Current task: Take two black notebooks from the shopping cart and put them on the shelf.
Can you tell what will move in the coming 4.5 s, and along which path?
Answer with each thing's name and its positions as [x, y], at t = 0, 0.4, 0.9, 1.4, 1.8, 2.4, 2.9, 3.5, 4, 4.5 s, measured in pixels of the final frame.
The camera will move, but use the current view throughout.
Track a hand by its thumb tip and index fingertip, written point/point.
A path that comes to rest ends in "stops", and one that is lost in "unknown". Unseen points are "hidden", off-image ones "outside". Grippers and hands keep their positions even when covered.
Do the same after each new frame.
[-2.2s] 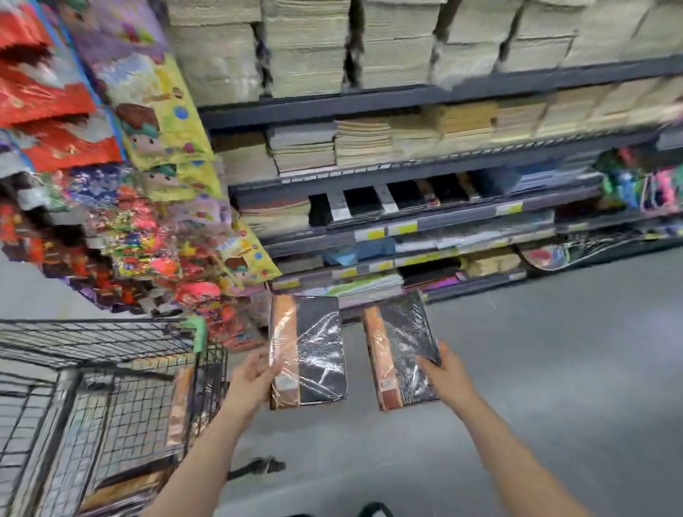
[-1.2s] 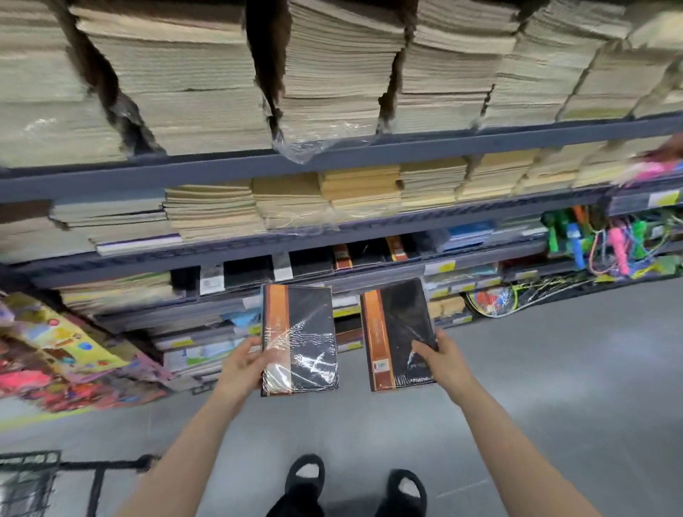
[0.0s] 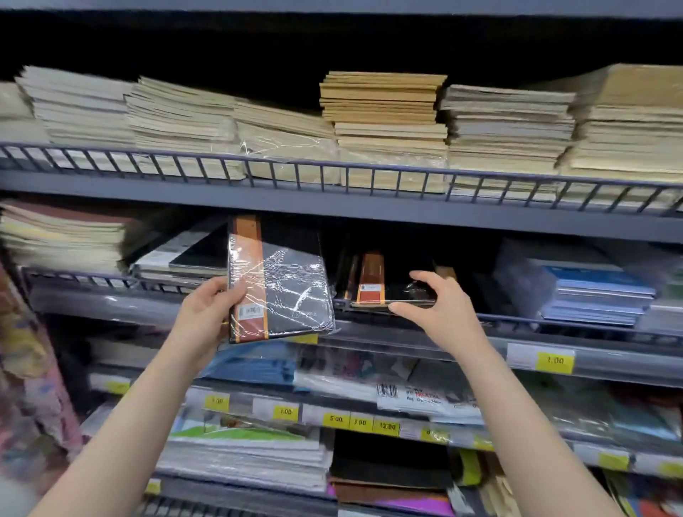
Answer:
large black notebook with orange band: [280, 278] [286, 278] [325, 284] [392, 275] [382, 274] stops
left hand: [245, 284]/[250, 281] [254, 285]/[260, 283] [291, 291]/[296, 290] [309, 287]/[313, 275] [301, 301]/[304, 275] [310, 322]/[310, 320] unknown
right hand: [391, 299]/[410, 265] [390, 295]/[387, 278] [408, 307]/[412, 279] [437, 308]/[440, 285] [419, 288]/[422, 277] [377, 313]/[376, 331] [398, 364]/[402, 412] unknown

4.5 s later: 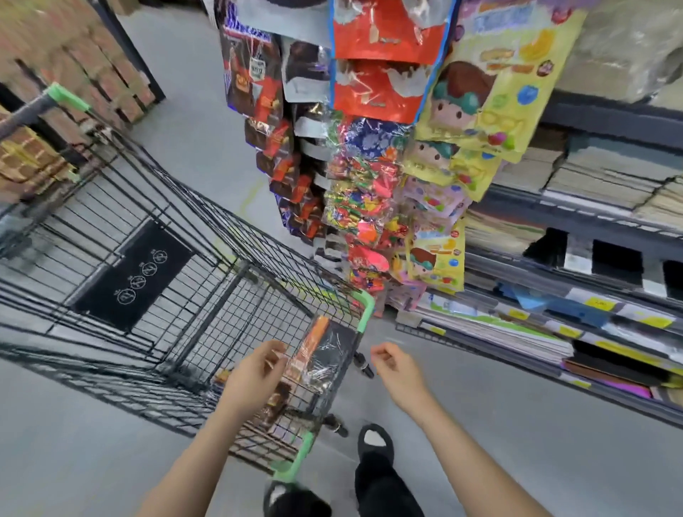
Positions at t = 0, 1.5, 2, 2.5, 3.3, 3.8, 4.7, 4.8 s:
large black notebook with orange band: [322, 355] [322, 355] [321, 350] [315, 353] [302, 348] [316, 346] outside outside
small black notebook with yellow-orange band: [267, 397] [255, 344] [258, 315] [256, 324] [257, 323] [267, 308] [617, 423] [639, 418]
small black notebook with yellow-orange band: hidden [233, 362] hidden hidden [271, 334] [271, 334] [271, 334] hidden
left hand: [285, 359]/[287, 352] [242, 338]/[244, 325] [274, 345]/[284, 326] [293, 344]/[294, 336] [252, 337]/[245, 328] [260, 321]/[252, 310] [606, 437]/[590, 416] [627, 431]/[608, 409]
right hand: [372, 355]/[367, 354] [247, 363]/[284, 354] [288, 357]/[307, 349] [304, 363]/[329, 361] [295, 354]/[303, 349] [314, 353]/[332, 350] outside outside

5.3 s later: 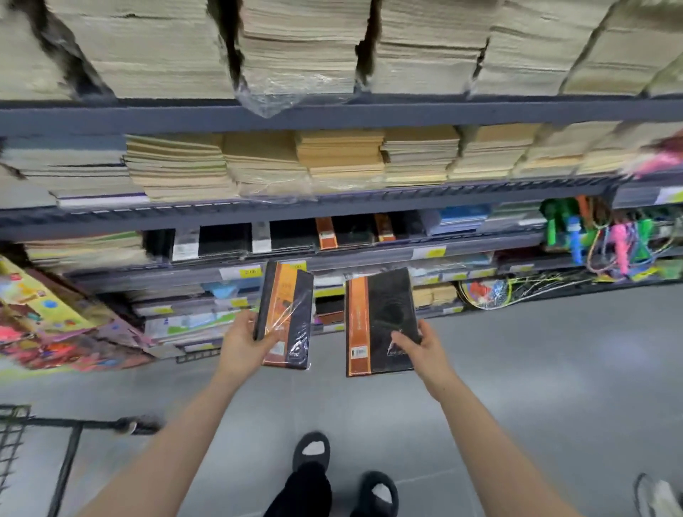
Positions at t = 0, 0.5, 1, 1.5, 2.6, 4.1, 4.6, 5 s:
large black notebook with orange band: [381, 322] [381, 266] [343, 228] stops
small black notebook with yellow-orange band: [285, 316] [293, 297] [289, 250] [293, 252] [395, 219] [391, 223] stops
left hand: [283, 332]/[265, 323] [296, 312]/[279, 312] [291, 255]/[271, 253] [292, 262]/[284, 255] [358, 247]/[353, 233] [334, 332]/[325, 320] outside outside
right hand: [392, 331]/[397, 322] [394, 272]/[396, 263] [352, 232]/[367, 205] [352, 242]/[361, 228] [412, 222]/[415, 210] [392, 320]/[386, 320] [269, 481]/[261, 494] outside

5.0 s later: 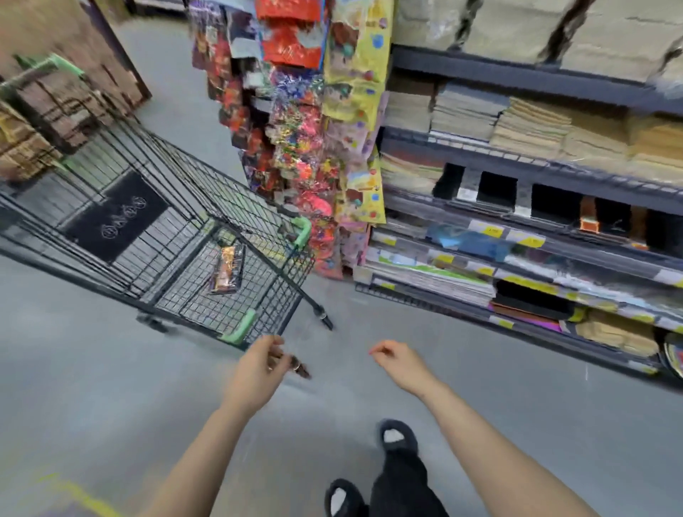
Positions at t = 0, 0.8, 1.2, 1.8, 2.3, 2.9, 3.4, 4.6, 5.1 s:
small black notebook with yellow-orange band: [226, 269] [226, 269] [226, 269] [237, 264] [253, 270] [257, 243] [407, 314] outside outside
small black notebook with yellow-orange band: hidden hidden hidden [222, 273] [232, 269] [221, 229] [339, 269] [585, 280] [630, 250]
left hand: [289, 356]/[284, 346] [194, 253]/[193, 247] [203, 266]/[205, 261] [219, 276]/[214, 278] [223, 276]/[220, 270] [208, 233]/[216, 216] [329, 277]/[333, 250] [588, 286]/[576, 260] [632, 259]/[621, 234]
right hand: [374, 356]/[368, 356] [247, 240]/[247, 238] [228, 264]/[238, 266] [240, 274]/[244, 273] [254, 282]/[257, 278] [262, 257]/[266, 253] [415, 336]/[420, 332] outside outside

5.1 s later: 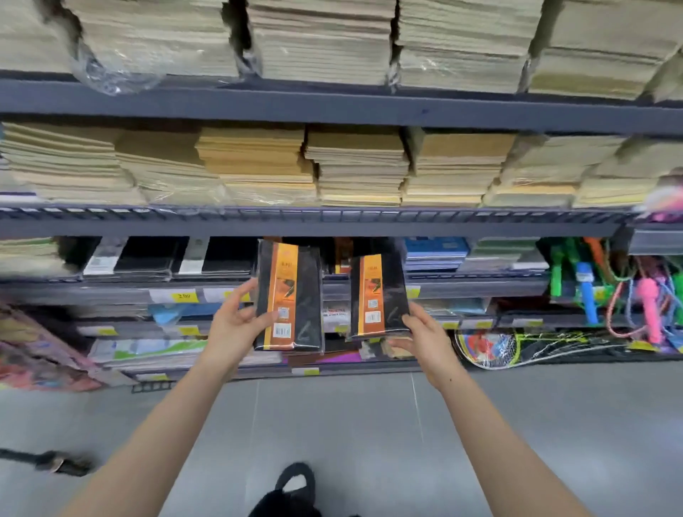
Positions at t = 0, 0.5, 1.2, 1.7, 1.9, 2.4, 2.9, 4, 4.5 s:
small black notebook with yellow-orange band: [379, 293] [354, 247] [350, 257] hidden hidden hidden hidden hidden hidden
small black notebook with yellow-orange band: [290, 295] [290, 263] [286, 269] [360, 288] [364, 264] [351, 258] stops
left hand: [280, 314]/[265, 281] [280, 274]/[264, 248] [274, 280]/[258, 253] [346, 288]/[336, 263] [308, 281]/[312, 276] [312, 285]/[310, 272] [313, 273]/[309, 259] [354, 302]/[337, 271] [356, 291]/[345, 275]
right hand: [404, 318]/[396, 302] [371, 256]/[377, 244] [355, 274]/[350, 270] [379, 305]/[382, 286] [381, 280]/[388, 260] [368, 289]/[373, 271] [345, 285]/[348, 264] [362, 281]/[368, 262] [356, 277]/[367, 259]

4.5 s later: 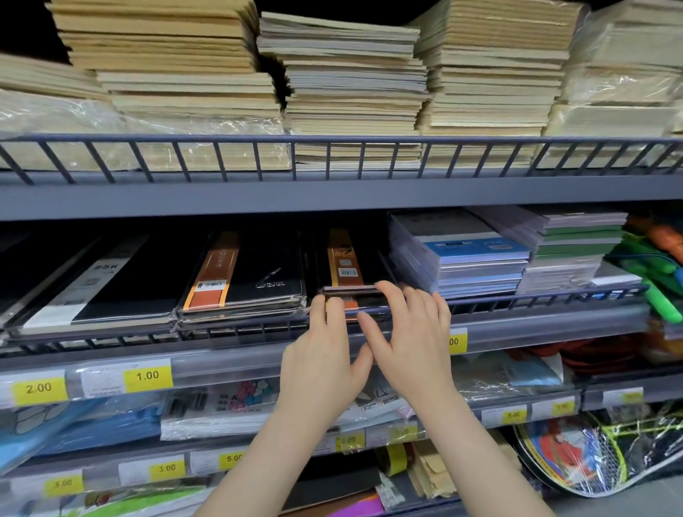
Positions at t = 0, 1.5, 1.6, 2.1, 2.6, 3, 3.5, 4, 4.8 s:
left hand: [367, 338]/[344, 313] [216, 316]/[194, 278] [214, 316]/[190, 285] [223, 306]/[192, 289] [221, 302]/[193, 288] [223, 303]/[197, 288] [122, 364]/[90, 333] [23, 338]/[2, 313] [38, 314]/[37, 313]
right hand: [363, 310]/[377, 283] [297, 315]/[304, 284] [290, 310]/[301, 282] [292, 299]/[308, 276] [291, 295]/[302, 278] [294, 295]/[309, 275] [247, 343]/[259, 310] [135, 353]/[154, 332] [137, 326]/[155, 293]

